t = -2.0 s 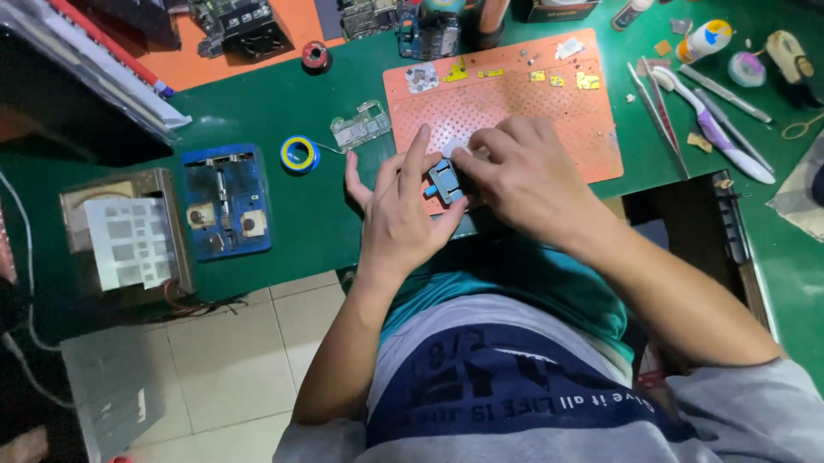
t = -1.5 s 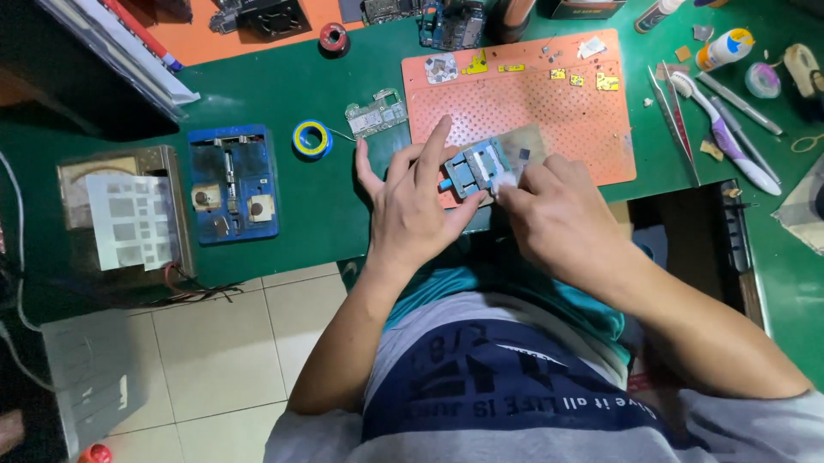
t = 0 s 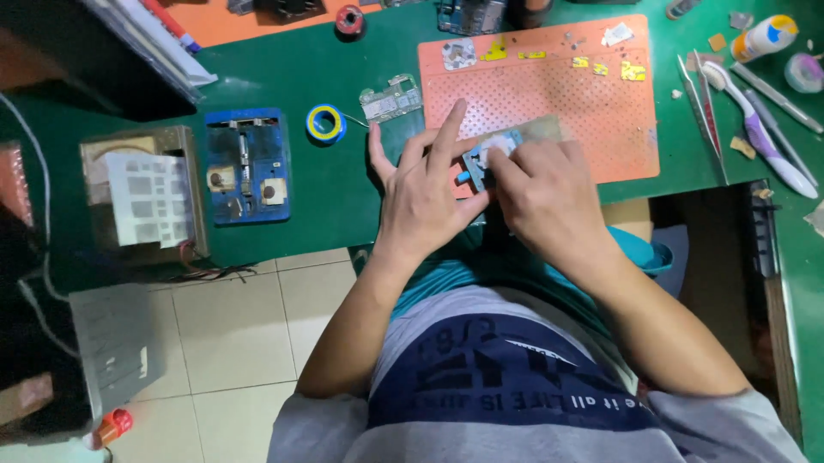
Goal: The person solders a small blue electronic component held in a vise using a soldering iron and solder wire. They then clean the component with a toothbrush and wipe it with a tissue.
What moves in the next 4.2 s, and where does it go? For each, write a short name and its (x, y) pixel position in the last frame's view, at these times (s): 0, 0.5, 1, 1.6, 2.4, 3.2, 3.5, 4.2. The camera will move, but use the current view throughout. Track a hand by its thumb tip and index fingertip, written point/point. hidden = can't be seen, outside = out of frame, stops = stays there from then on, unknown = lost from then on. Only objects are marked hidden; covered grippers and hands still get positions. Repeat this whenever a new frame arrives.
small light-blue vise: (487, 161) (493, 160) (232, 145) (249, 145) stops
crumpled white tissue: (498, 147) (566, 198) (611, 188) (555, 142) (579, 147) (612, 119) (694, 81) (667, 129)
left hand: (490, 185)/(457, 104) (494, 192)/(464, 128) (264, 153)/(160, 124) (479, 174)/(468, 139) (510, 126)/(497, 124) (610, 134)/(606, 122) (705, 98)/(676, 27) (668, 114)/(681, 70)
right hand: (503, 173)/(498, 168) (580, 208)/(579, 199) (627, 194)/(628, 183) (566, 150)/(561, 147) (596, 161)/(593, 157) (628, 125)/(612, 96) (707, 105)/(715, 72) (674, 84)/(662, 112)

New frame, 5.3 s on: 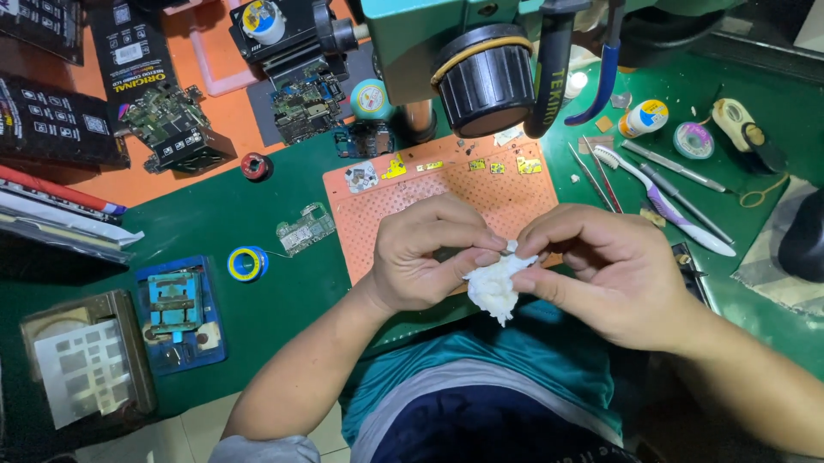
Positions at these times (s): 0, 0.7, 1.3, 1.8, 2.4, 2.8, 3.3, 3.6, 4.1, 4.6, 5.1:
crumpled white tissue: (497, 284) (503, 231) (541, 237) (515, 241) (544, 240) (561, 239) (534, 228) (529, 284) (467, 273) (509, 250) (499, 257)
tiny square chip: hidden hidden (508, 256) (509, 261) (510, 267) (516, 269) (519, 262) (495, 243) (457, 213) (469, 227) (465, 222)
left hand: (491, 254)/(497, 243) (492, 250)/(476, 225) (499, 269)/(475, 225) (500, 277)/(486, 220) (507, 288)/(487, 225) (510, 290)/(493, 228) (508, 266)/(498, 207) (509, 281)/(516, 257) (461, 226)/(457, 202) (466, 241)/(464, 205) (453, 228)/(461, 204)
right hand: (522, 284)/(522, 254) (532, 272)/(509, 238) (540, 256)/(549, 239) (534, 286)/(515, 259) (558, 270)/(553, 243) (568, 284)/(551, 244) (522, 258)/(510, 241) (517, 270)/(510, 259) (477, 282)/(464, 264) (506, 258)/(510, 247) (498, 274)/(508, 260)

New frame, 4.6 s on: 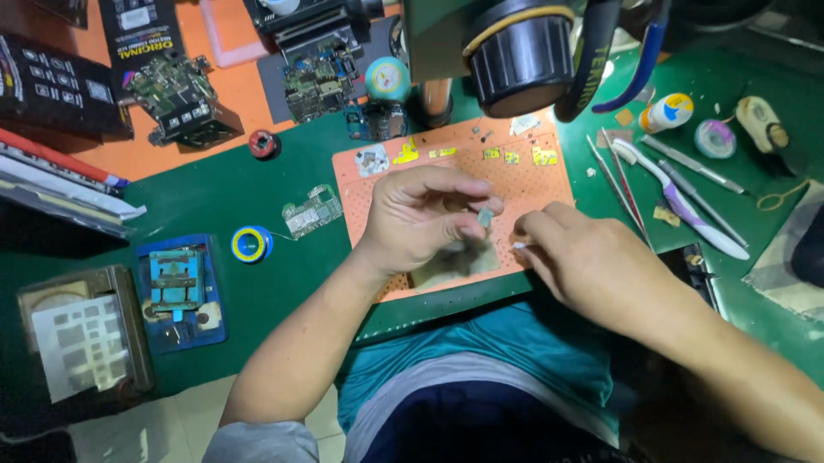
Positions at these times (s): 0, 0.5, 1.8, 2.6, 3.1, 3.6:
crumpled white tissue: (520, 244) (509, 251) (535, 258) stops
tiny square chip: (485, 217) (482, 212) (489, 215) (501, 239) stops
cream and black magnifying loupe: (766, 131) (766, 131) (812, 147) (571, 286) (574, 283) (569, 289)
left hand: (482, 231)/(482, 194) (470, 217)/(477, 194) (479, 227)/(477, 207) (489, 250)/(491, 226) stops
right hand: (518, 252)/(522, 240) (509, 268)/(519, 254) (771, 188)/(823, 168) (538, 309)/(573, 255) (539, 310)/(575, 256) (532, 307)/(541, 270)

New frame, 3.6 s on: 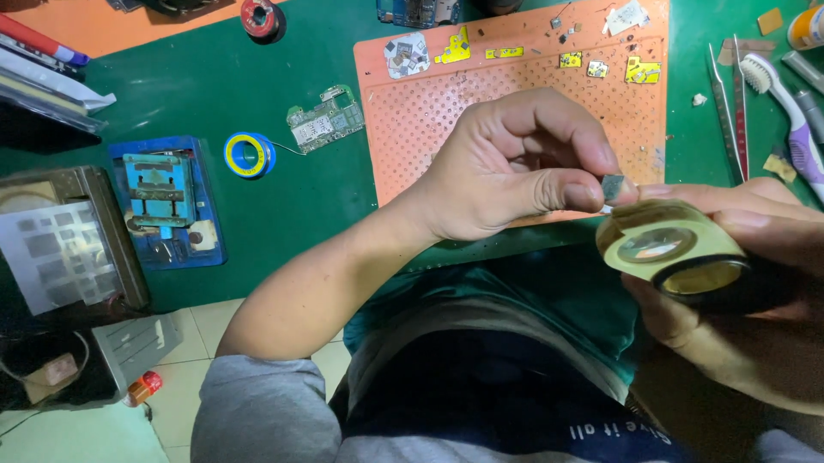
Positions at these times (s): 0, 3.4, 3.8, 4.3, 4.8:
crumpled white tissue: (606, 210) (606, 210) (606, 210) (758, 192) outside
tiny square chip: (612, 186) (543, 109) (553, 122) (483, 298) (473, 324)
cream and black magnifying loupe: (680, 256) outside outside outside hidden
left hand: (595, 196)/(597, 163) (524, 117)/(532, 87) (536, 136)/(535, 100) (487, 319)/(468, 252) (464, 327)/(465, 314)
right hand: (625, 274)/(649, 227) outside outside (592, 224)/(580, 203) outside

